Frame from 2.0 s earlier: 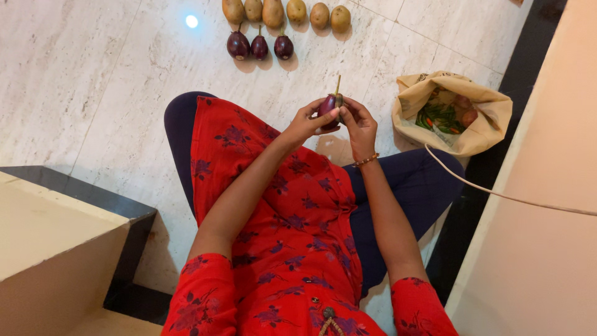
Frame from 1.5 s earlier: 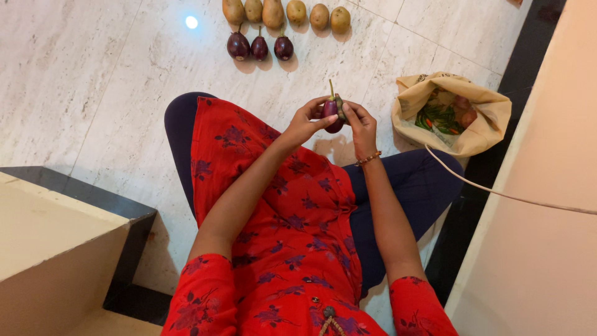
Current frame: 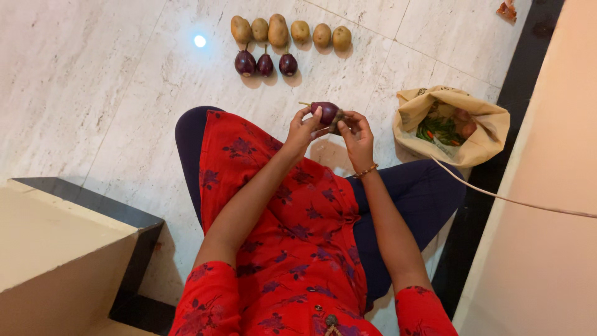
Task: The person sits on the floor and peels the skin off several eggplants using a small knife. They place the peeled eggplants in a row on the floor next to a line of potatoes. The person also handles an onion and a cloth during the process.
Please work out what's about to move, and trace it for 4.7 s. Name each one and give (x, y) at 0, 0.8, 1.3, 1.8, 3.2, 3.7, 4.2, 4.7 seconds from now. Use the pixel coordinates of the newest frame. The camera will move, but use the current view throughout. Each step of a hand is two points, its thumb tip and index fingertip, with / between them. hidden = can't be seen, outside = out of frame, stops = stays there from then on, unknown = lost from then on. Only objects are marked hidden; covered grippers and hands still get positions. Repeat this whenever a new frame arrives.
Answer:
small purple eggplant with long stem: (324, 112) (329, 132) (328, 133) (320, 120) (331, 121) (335, 145) (337, 151) (336, 155)
small dark green folded cloth: (338, 121) (333, 121) (335, 121) (332, 128) (344, 123) (338, 122) (346, 127) (362, 122)
left hand: (317, 109)/(317, 107) (327, 126)/(330, 110) (331, 130)/(326, 114) (318, 114)/(309, 109) (329, 120)/(324, 108) (338, 146)/(337, 123) (341, 154)/(336, 129) (341, 160)/(337, 138)
right hand: (342, 124)/(345, 113) (338, 123)/(339, 116) (339, 124)/(337, 119) (335, 130)/(337, 118) (348, 124)/(345, 115) (343, 127)/(342, 120) (350, 125)/(347, 126) (367, 118)/(362, 119)

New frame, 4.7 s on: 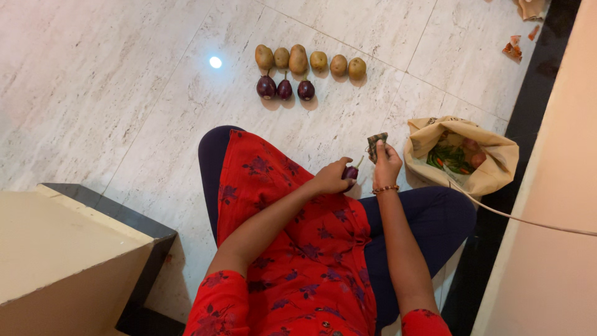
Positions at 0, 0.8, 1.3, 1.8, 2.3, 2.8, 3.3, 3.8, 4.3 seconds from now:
small purple eggplant with long stem: (350, 176) (337, 110) (330, 91) (328, 90) stops
small dark green folded cloth: (376, 146) (369, 144) (366, 139) (366, 139) (366, 139) (364, 141) (362, 144) stops
left hand: (354, 181)/(350, 160) (346, 113)/(339, 99) (347, 93)/(338, 77) (330, 91)/(332, 72) (333, 95)/(331, 73) (341, 100)/(334, 69) (355, 123)/(352, 103) (350, 137)/(347, 126) (349, 137)/(346, 127)
right hand: (381, 142)/(376, 143) (372, 142)/(369, 143) (370, 139)/(368, 140) (371, 137)/(368, 139) (370, 138)/(368, 139) (367, 140)/(366, 141) (365, 143)/(364, 143) stops

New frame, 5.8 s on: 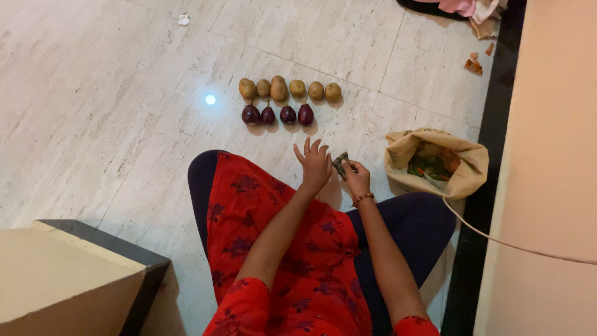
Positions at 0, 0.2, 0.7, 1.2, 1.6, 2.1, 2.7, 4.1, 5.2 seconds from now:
small dark green folded cloth: (340, 163) (339, 166) (331, 188) (328, 187) (331, 186) (329, 187) (326, 188) (331, 187) (325, 175)
small pink onion: (453, 164) (453, 164) hidden hidden hidden hidden hidden (319, 175) (320, 174)
left hand: (329, 156)/(327, 148) (330, 155)/(328, 147) (347, 150)/(350, 143) (452, 182)/(459, 175) (460, 203)/(467, 196) (462, 195)/(468, 182) (463, 192)/(469, 179) (319, 172)/(315, 168) (317, 169)/(318, 168)
right hand: (344, 162)/(343, 163) (341, 164)/(341, 166) (331, 186)/(335, 187) (333, 192)/(334, 188) (338, 192)/(337, 188) (334, 191)/(335, 187) (332, 192)/(334, 189) (326, 190)/(335, 186) (330, 181)/(328, 170)

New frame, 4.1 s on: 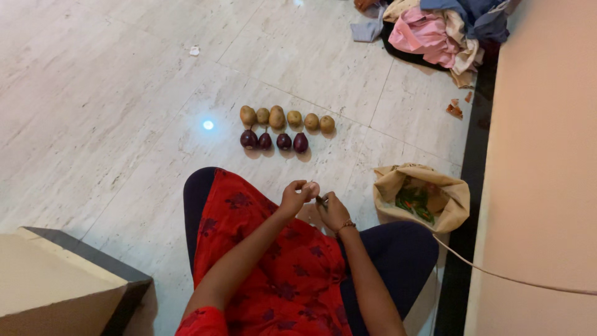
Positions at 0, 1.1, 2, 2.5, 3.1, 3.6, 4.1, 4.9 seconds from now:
small dark green folded cloth: (321, 201) (316, 187) (319, 188) (321, 195) (324, 193) (325, 191) (330, 190) (322, 186)
small pink onion: (311, 189) (311, 189) (315, 192) (319, 199) (317, 193) (319, 193) (322, 191) (316, 185)
left hand: (310, 185)/(307, 182) (309, 183)/(310, 183) (318, 195)/(316, 188) (323, 203)/(318, 193) (320, 196)/(314, 187) (321, 197)/(317, 186) (318, 192)/(318, 180) (312, 180)/(316, 183)
right hand: (316, 203)/(325, 201) (321, 193)/(320, 183) (326, 187)/(322, 183) (325, 190)/(323, 188) (328, 188)/(325, 186) (329, 187)/(326, 185) (336, 185)/(329, 181) (325, 186)/(328, 179)

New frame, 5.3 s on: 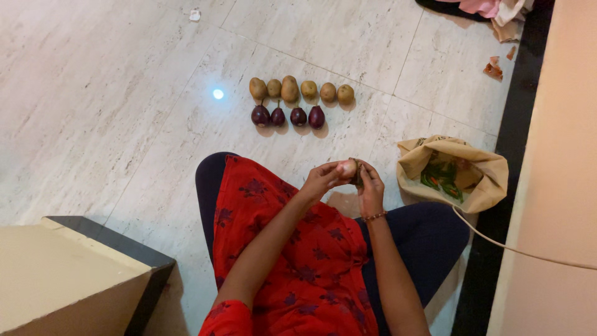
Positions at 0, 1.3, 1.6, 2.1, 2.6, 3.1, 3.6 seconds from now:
left hand: (340, 167)/(345, 164) (344, 178)/(343, 165) (343, 178)/(345, 164) (338, 168)/(340, 160) (335, 164)/(338, 165) (338, 165)/(345, 161) (342, 172)/(336, 156)
right hand: (364, 169)/(359, 162) (353, 169)/(352, 165) (358, 168)/(353, 166) (359, 167)/(355, 162) (348, 171)/(352, 162) (365, 166)/(358, 160) (351, 170)/(350, 163)

